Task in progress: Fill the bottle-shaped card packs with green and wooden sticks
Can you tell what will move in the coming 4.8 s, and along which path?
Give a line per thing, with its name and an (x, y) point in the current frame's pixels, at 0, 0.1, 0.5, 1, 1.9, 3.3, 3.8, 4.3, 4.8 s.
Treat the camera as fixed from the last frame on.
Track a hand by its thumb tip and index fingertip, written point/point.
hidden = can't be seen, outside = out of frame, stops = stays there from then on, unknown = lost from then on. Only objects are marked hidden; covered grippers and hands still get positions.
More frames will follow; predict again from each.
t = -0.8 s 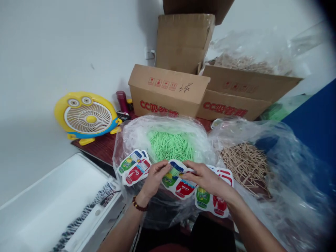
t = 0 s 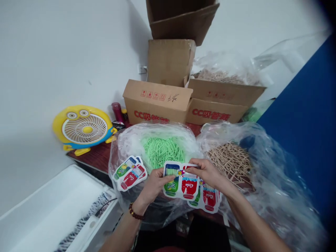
bottle-shaped card pack: (181, 181) (183, 182) (194, 185) (205, 198) hidden (204, 203) stops
left hand: (177, 177)/(177, 174) (180, 177)/(180, 175) (190, 179)/(190, 178) (208, 187)/(201, 177) unknown
right hand: (186, 170)/(190, 173) (189, 171)/(192, 174) (202, 173)/(203, 177) (208, 181)/(207, 185) (222, 171)/(221, 170) (215, 169)/(215, 169) (236, 169)/(233, 172) (238, 172)/(234, 174) (241, 174)/(237, 176)

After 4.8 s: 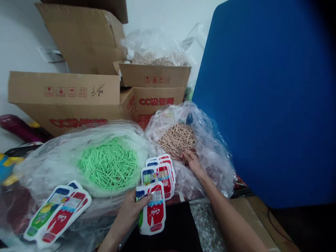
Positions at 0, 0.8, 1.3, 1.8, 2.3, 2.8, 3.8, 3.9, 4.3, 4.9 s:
bottle-shaped card pack: (151, 207) (158, 214) (156, 213) (151, 205) (144, 195) (144, 194) (147, 189) (154, 182) (154, 188) (150, 190)
bunch of wooden sticks: (186, 157) (167, 171) (166, 173) (161, 175) (149, 183) hidden hidden hidden hidden hidden
left hand: (152, 195)/(153, 194) (158, 199)/(158, 198) (157, 197)/(158, 193) (155, 192)/(156, 190) (145, 182)/(148, 183) (145, 185)/(143, 179) (143, 181)/(142, 175) (141, 180)/(137, 168) (143, 191)/(139, 175) (53, 203)/(47, 201)
right hand: (184, 153)/(183, 155) (169, 164)/(167, 162) (168, 167)/(165, 165) (158, 175)/(155, 175) (152, 181)/(147, 170) (145, 190)/(146, 180) (153, 185)/(153, 179) unknown

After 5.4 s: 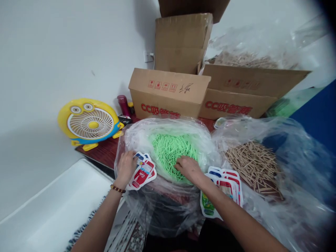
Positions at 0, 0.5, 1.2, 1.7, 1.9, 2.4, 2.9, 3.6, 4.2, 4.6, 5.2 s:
bottle-shaped card pack: (139, 172) (140, 170) (152, 196) (165, 214) (168, 217) (168, 221) (168, 223) (175, 218) (180, 219) stops
bunch of green sticks: hidden hidden hidden (179, 160) (177, 163) (178, 168) (176, 168) (183, 169) (186, 174) (187, 179) (190, 179)
left hand: (136, 157)/(136, 156) (133, 160)/(134, 161) (144, 181)/(145, 179) (159, 192)/(161, 196) (162, 194)/(165, 197) (163, 197)/(166, 201) (163, 197)/(162, 201) (170, 189)/(167, 193) (171, 191)/(165, 202) (172, 190)/(170, 200) (171, 187)/(170, 198)
right hand: (177, 164)/(179, 166) (167, 164)/(168, 162) (172, 159)/(172, 160) (176, 160)/(176, 164) (174, 163)/(176, 168) (174, 169)/(174, 168) (173, 170)/(172, 173) (186, 163)/(184, 162) (190, 166)/(188, 164) (189, 175)/(186, 172) (192, 174)/(191, 173)

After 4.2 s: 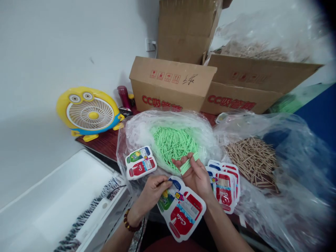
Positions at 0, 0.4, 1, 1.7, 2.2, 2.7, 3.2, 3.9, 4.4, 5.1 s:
bottle-shaped card pack: (181, 207) (184, 206) (182, 206) (185, 206) (180, 195) (177, 186) (173, 178) (187, 180) (201, 184) (220, 206)
bunch of green sticks: (187, 165) (188, 170) (192, 171) (191, 171) (178, 163) (167, 163) hidden hidden hidden hidden
left hand: (172, 182)/(165, 192) (172, 180)/(171, 190) (172, 178)/(171, 188) (174, 178)/(173, 186) (171, 171)/(172, 176) (166, 167)/(168, 171) (162, 163)/(164, 165) (174, 163)/(177, 162) (194, 177)/(193, 173) (221, 190)/(216, 186)
right hand: (192, 158)/(190, 156) (190, 167)/(187, 164) (194, 166)/(192, 165) (193, 169)/(187, 166) (179, 160)/(175, 161) (168, 156)/(164, 159) (181, 137)/(176, 141) (189, 162)/(194, 167) (203, 168)/(204, 170) (221, 186)/(222, 187)

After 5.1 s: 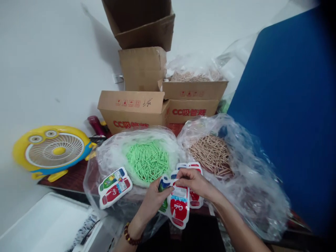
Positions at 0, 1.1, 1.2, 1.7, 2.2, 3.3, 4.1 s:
bottle-shaped card pack: (175, 201) (193, 203) (190, 204) (187, 206) (185, 207) (189, 209) (189, 208)
left hand: (174, 187)/(174, 185) (194, 194)/(193, 192) (193, 194)/(192, 194) (189, 197)/(188, 198) (187, 197)/(187, 199) (192, 199)/(192, 200) (192, 197)/(192, 197)
right hand: (175, 183)/(177, 184) (196, 186)/(199, 191) (208, 163)/(206, 168) (207, 158)/(206, 158) (209, 158)/(208, 157) (211, 160)/(209, 161) (212, 155)/(210, 156)

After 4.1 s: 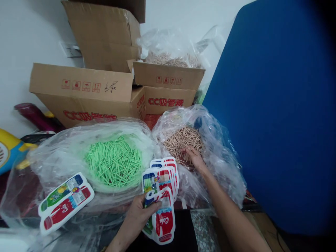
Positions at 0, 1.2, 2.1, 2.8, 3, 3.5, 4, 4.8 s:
bottle-shaped card pack: (159, 215) (168, 206) (172, 213) (169, 198) (165, 196) (161, 184) (159, 194) (151, 204)
bunch of wooden sticks: (188, 152) (193, 157) (186, 175) (175, 188) (170, 187) hidden hidden hidden
left hand: (162, 202)/(163, 200) (171, 194)/(173, 186) unknown
right hand: (186, 149)/(185, 150) (198, 148)/(196, 149) (188, 167)/(186, 166) (176, 176)/(168, 168) (173, 178)/(165, 168) (165, 181)/(164, 175) (162, 191)/(160, 186) (159, 204)/(158, 198)

